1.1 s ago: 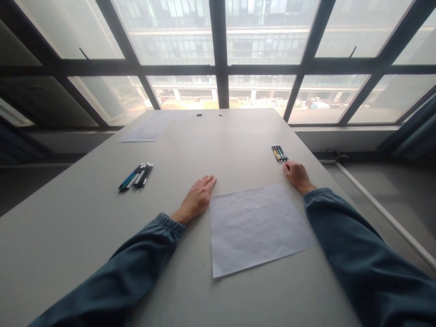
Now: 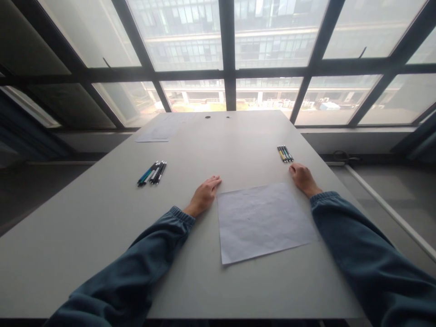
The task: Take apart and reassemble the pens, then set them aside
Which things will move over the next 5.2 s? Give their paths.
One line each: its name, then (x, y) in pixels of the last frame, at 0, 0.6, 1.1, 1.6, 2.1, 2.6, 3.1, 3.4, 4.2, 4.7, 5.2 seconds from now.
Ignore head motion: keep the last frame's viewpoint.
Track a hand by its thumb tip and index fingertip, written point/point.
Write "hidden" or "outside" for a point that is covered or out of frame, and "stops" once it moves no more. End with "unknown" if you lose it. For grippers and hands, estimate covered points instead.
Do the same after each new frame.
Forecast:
black pen: (156, 174) (156, 174) (156, 174) (156, 174) (156, 174) (156, 174) (155, 171) (155, 169) (224, 171) (238, 180) (231, 183)
white sheet of paper: (260, 219) (240, 215) (234, 217) stops
left hand: (218, 186)/(223, 181) (209, 197)/(212, 189) (205, 196)/(208, 185) (207, 204)/(210, 188) (207, 203)/(209, 187) (206, 203)/(207, 186) (170, 174)/(170, 171) (162, 172)/(159, 175) (225, 172)/(227, 175) (224, 180)/(225, 175) (216, 184)/(216, 181)
right hand: (290, 168)/(289, 172) (290, 170)/(289, 173) (261, 188)/(257, 185) (257, 199)/(250, 187) (256, 197)/(250, 188) (256, 196)/(251, 188) (256, 192)/(251, 186) (256, 188)/(252, 183) (242, 178)/(239, 179) (251, 178)/(251, 184) (248, 183)/(248, 180)

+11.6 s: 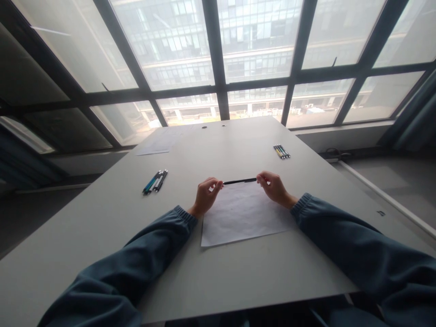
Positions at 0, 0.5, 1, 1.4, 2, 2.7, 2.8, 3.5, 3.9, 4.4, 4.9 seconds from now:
right hand: (258, 176)/(258, 184) (258, 176)/(261, 185) (259, 175)/(262, 184) (259, 176)/(262, 185) (259, 175)/(262, 185) (259, 177)/(262, 187) (259, 177)/(262, 186) (253, 181)/(252, 179) stops

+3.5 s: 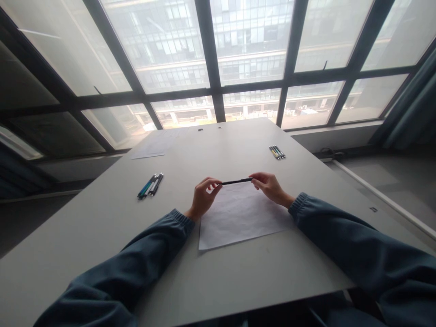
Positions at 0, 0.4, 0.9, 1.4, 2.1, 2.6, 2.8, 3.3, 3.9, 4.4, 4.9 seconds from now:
left hand: (222, 186)/(222, 185) (222, 185)/(221, 186) (221, 187)/(222, 189) (220, 187)/(219, 194) (220, 186)/(216, 196) (219, 184)/(217, 196) (225, 189)/(221, 193) (225, 192)/(220, 197) (223, 190)/(219, 202) (226, 189)/(223, 184) (224, 188)/(223, 189)
right hand: (250, 181)/(249, 179) (250, 181)/(251, 186) (250, 180)/(253, 189) (249, 183)/(251, 189) (248, 185)/(248, 186) (248, 182)/(249, 186) (251, 177)/(254, 190) (252, 177)/(256, 193) (250, 179)/(254, 190) stops

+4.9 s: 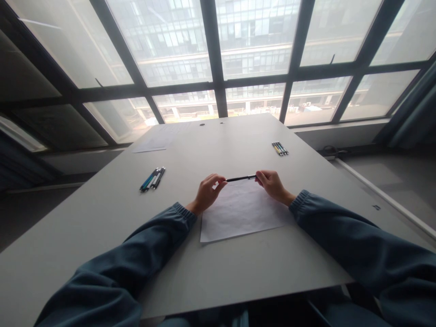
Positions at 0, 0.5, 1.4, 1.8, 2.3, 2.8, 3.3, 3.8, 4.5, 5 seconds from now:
left hand: (227, 182)/(225, 183) (224, 180)/(223, 191) (227, 182)/(225, 181) (226, 181)/(225, 185) (224, 180)/(222, 191) (221, 179)/(224, 187) (228, 184)/(227, 179) (227, 182)/(227, 179) (224, 179)/(227, 178) (228, 182)/(227, 183)

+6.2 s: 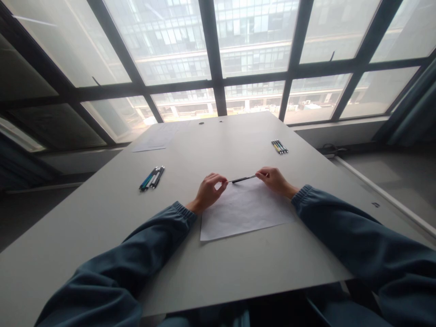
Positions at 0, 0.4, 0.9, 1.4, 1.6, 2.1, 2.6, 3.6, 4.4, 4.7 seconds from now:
left hand: (227, 182)/(227, 184) (231, 187)/(231, 189) (231, 186)/(231, 187) (231, 189)/(231, 188) (229, 184)/(231, 183) (224, 185)/(229, 185) (225, 184)/(229, 173) (230, 187)/(230, 189) (230, 184)/(230, 185) (230, 184)/(231, 185)
right hand: (255, 174)/(258, 180) (256, 180)/(251, 179) (249, 185)/(248, 188) (255, 177)/(254, 181) (255, 177)/(254, 182) (255, 178)/(254, 182) (255, 177)/(253, 180) (255, 176)/(254, 179) (252, 179)/(252, 183) (250, 182)/(250, 185)

